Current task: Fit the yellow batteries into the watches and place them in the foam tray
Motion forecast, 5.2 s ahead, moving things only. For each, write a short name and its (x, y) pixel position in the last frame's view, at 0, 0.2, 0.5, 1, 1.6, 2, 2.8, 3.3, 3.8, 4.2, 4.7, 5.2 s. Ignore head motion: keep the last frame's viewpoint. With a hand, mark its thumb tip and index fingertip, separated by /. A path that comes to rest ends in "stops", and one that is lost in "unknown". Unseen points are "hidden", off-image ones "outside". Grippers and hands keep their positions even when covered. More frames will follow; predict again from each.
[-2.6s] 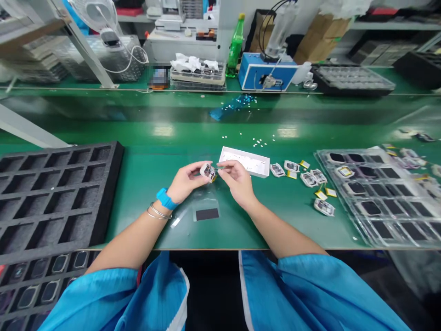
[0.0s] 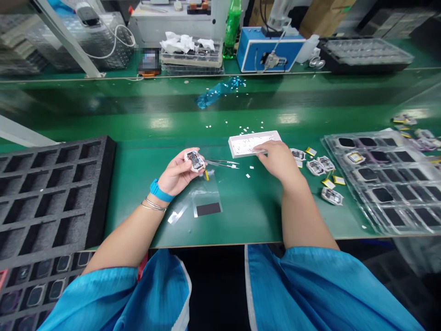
white smartwatch with attached yellow battery: (196, 162) (199, 165) (208, 170) (210, 170) (208, 168) (202, 167) (213, 179) (207, 180) (210, 194) (209, 193) (209, 194) (207, 179)
left hand: (194, 161)/(197, 150) (197, 169)/(201, 151) (208, 177)/(206, 156) (211, 179)/(207, 159) (209, 172)/(208, 159) (202, 169)/(202, 156) (214, 181)/(213, 170) (214, 179)/(213, 174) (216, 194)/(215, 188) (216, 194)/(216, 188) (216, 193)/(216, 186) (210, 175)/(207, 171)
right hand: (258, 151)/(250, 149) (238, 154)/(233, 151) (218, 171)/(216, 172) (219, 171)/(218, 174) (218, 171)/(217, 175) (208, 185)/(206, 166) (216, 172)/(214, 163) (222, 165)/(219, 155) (219, 204)/(216, 202) (218, 202)/(218, 203) (225, 210)/(225, 212) (206, 178)/(215, 176)

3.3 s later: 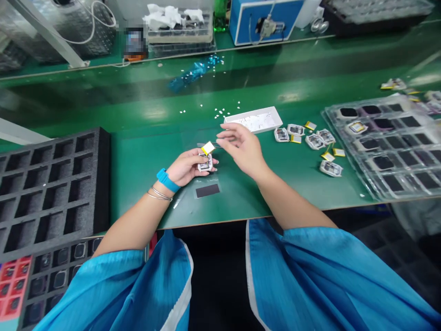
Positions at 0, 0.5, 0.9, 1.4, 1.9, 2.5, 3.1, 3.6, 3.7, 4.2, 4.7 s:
white smartwatch with attached yellow battery: (205, 163) (208, 176) (208, 176) (208, 176) (205, 163) stops
left hand: (212, 161)/(210, 157) (214, 175)/(214, 171) (215, 175)/(214, 171) (214, 175)/(214, 168) (208, 159)/(205, 155) stops
right hand: (219, 146)/(215, 137) (219, 187)/(216, 185) (218, 185)/(218, 185) (224, 190)/(224, 192) (204, 161)/(213, 159) (204, 165)/(213, 158) (206, 165)/(213, 161) (207, 158)/(219, 156) (204, 162)/(216, 157) (205, 165)/(214, 160) (209, 163)/(211, 153)

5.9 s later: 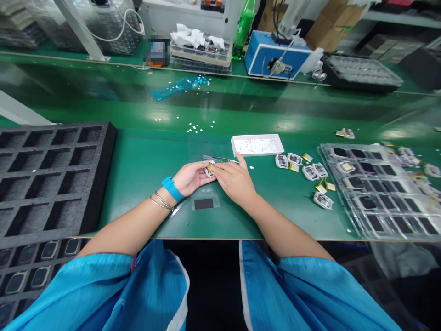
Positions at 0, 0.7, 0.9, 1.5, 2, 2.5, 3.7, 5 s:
white smartwatch with attached yellow battery: (209, 169) (214, 169) (213, 170) (188, 142) (109, 122) (121, 122) (138, 127) (141, 129)
left hand: (208, 165)/(214, 163) (222, 173)/(222, 168) (220, 172)/(220, 168) (191, 141)/(190, 131) (122, 125)/(99, 109) (132, 125)/(107, 111) (146, 131)/(125, 115) (150, 134)/(128, 117)
right hand: (214, 171)/(208, 172) (213, 177)/(209, 159) (212, 176)/(209, 161) (216, 168)/(217, 154) (216, 169)/(214, 160) (217, 170)/(213, 160) (217, 168)/(213, 161) (212, 173)/(209, 167)

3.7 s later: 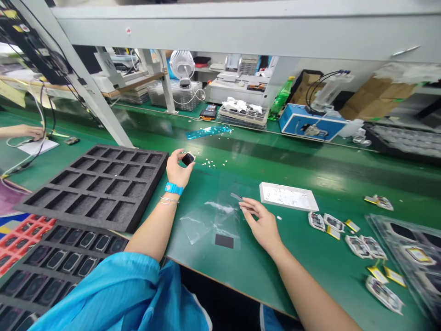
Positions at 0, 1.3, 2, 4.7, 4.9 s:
white smartwatch with attached yellow battery: (187, 159) (189, 161) (190, 161) (153, 156) (153, 154)
white smartwatch with attached yellow battery: hidden hidden hidden (293, 188) (273, 193)
left hand: (192, 163)/(183, 150) (193, 166)/(184, 152) (194, 166)/(184, 151) (155, 159)/(147, 154) (158, 158)/(146, 153)
right hand: (244, 208)/(241, 200) (238, 212)/(236, 205) (239, 212)/(236, 205) (288, 183)/(286, 184) (274, 192)/(274, 189)

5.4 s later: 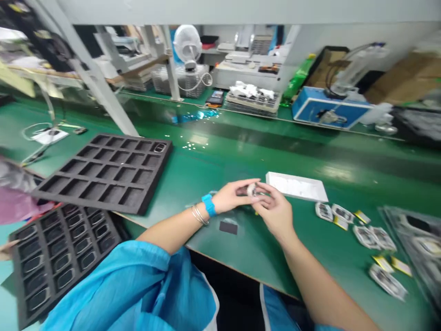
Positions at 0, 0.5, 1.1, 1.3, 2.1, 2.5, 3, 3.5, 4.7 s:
white smartwatch with attached yellow battery: (252, 190) (247, 188) (247, 191) (246, 190) (247, 188) (248, 190) (248, 194) (241, 181) (233, 211)
left hand: (260, 201)/(262, 181) (249, 195)/(252, 179) (251, 205)/(254, 183) (252, 205)/(253, 184) (252, 200)/(249, 179) (251, 198)/(247, 178) (252, 204)/(248, 186) (244, 188)/(241, 173) (239, 215)/(245, 213)
right hand: (249, 197)/(256, 183) (255, 195)/(254, 192) (251, 197)/(247, 196) (253, 196)/(248, 196) (268, 191)/(261, 192) (273, 187)/(269, 185) (256, 196)/(251, 197) (254, 200)/(249, 191) (239, 225)/(236, 225)

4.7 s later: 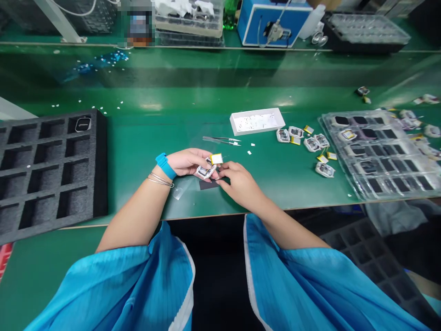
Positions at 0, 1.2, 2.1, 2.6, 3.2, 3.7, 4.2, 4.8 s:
white smartwatch with attached yellow battery: (205, 170) (207, 152) (208, 156) (211, 156) (208, 145) (209, 146) (185, 131) (183, 129)
left hand: (213, 170)/(218, 167) (213, 148)/(211, 145) (213, 151)/(212, 148) (217, 155)/(216, 149) (215, 147)/(213, 137) (220, 147)/(216, 138) (194, 136)/(187, 118) (192, 135)/(179, 117)
right hand: (217, 181)/(214, 181) (212, 151)/(217, 146) (212, 151)/(215, 141) (216, 145)/(215, 148) (212, 151)/(211, 139) (211, 152)/(210, 136) (222, 137)/(224, 128) (225, 136)/(225, 127)

